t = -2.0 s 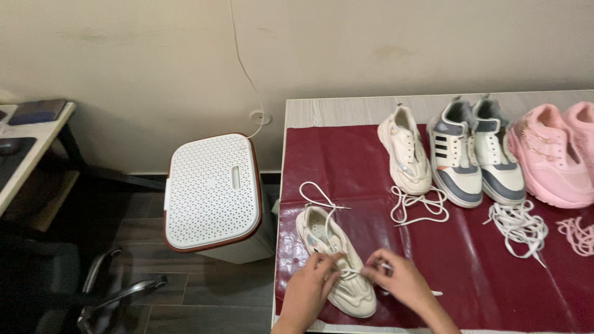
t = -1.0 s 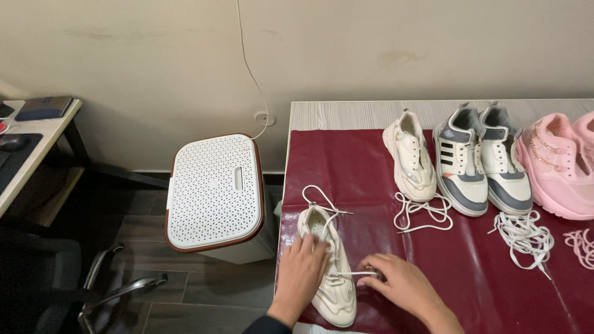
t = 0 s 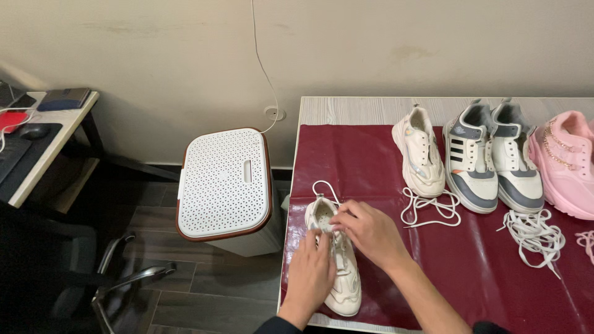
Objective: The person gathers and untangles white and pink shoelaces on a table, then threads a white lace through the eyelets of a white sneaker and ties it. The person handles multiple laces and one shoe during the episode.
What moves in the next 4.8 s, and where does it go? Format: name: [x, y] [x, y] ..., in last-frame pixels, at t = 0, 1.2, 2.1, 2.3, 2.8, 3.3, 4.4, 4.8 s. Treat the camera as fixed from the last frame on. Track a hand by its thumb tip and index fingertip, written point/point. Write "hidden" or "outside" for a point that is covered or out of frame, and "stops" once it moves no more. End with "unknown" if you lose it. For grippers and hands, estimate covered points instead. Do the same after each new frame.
white shoelace: [338, 241] [346, 247] [344, 249] [343, 251] [341, 253] [335, 256] [340, 275] [339, 278]
left hand: [331, 256]/[326, 235] [327, 254]/[322, 251] [334, 265]/[333, 259] [332, 259]/[334, 252] [318, 265]/[325, 245] [325, 294]/[327, 275] [331, 294]/[333, 328] [343, 316]/[344, 333]
right hand: [338, 228]/[337, 222] [346, 281]/[345, 266] [342, 280]/[341, 268] [344, 276]/[343, 271] [339, 282]/[345, 278] [328, 299]/[327, 287] [364, 293]/[344, 299] [354, 299]/[336, 302]

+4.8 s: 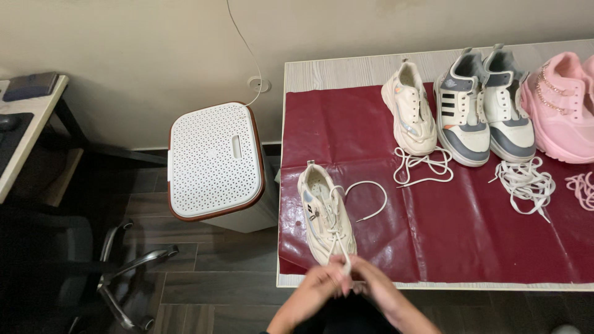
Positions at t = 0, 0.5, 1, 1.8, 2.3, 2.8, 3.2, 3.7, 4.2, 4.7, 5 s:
white shoelace: [338, 241] [333, 249] [336, 246] [337, 224] [338, 222] [342, 224] [341, 225] [344, 228] [354, 230] [345, 231] [361, 220]
left hand: [344, 276]/[347, 291] [330, 302]/[318, 320] [333, 249]/[342, 252] [327, 233]/[326, 229] [337, 225]/[334, 223] [340, 228]/[337, 226] [339, 225]/[338, 225] [324, 220]/[329, 221] [322, 239]/[324, 234] [325, 244]/[329, 235] [329, 257]/[330, 238]
right hand: [354, 259]/[337, 264] [396, 236]/[381, 237] [345, 264]/[332, 273] [338, 221]/[351, 222] [347, 221]/[353, 222] [352, 223]/[352, 225] [347, 229]/[347, 220] [383, 209]/[375, 211] [501, 184]/[498, 181] [351, 231]/[355, 224] [390, 209]/[394, 207]

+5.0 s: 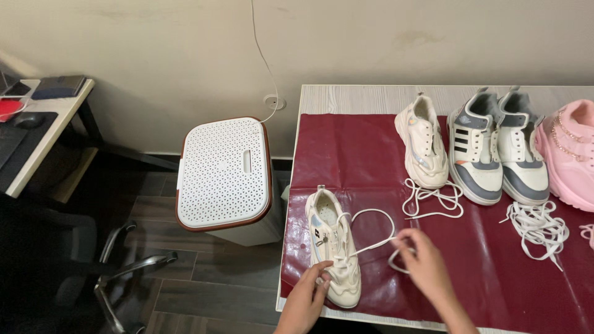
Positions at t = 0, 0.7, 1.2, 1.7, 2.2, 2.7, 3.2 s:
white shoelace: [364, 249] [361, 246] [360, 248] [360, 246] [367, 249] [351, 266] [352, 251]
left hand: [329, 285]/[331, 264] [323, 244]/[330, 234] [325, 248]/[325, 236] [329, 241]/[333, 231] [359, 272]/[352, 251] [334, 297]/[328, 285] [301, 247]/[314, 254]
right hand: [395, 241]/[399, 239] [355, 258]/[358, 242] [377, 248]/[382, 245] [382, 240]/[384, 239] [375, 254]/[360, 253] [436, 236]/[429, 226] [459, 254]/[472, 248]

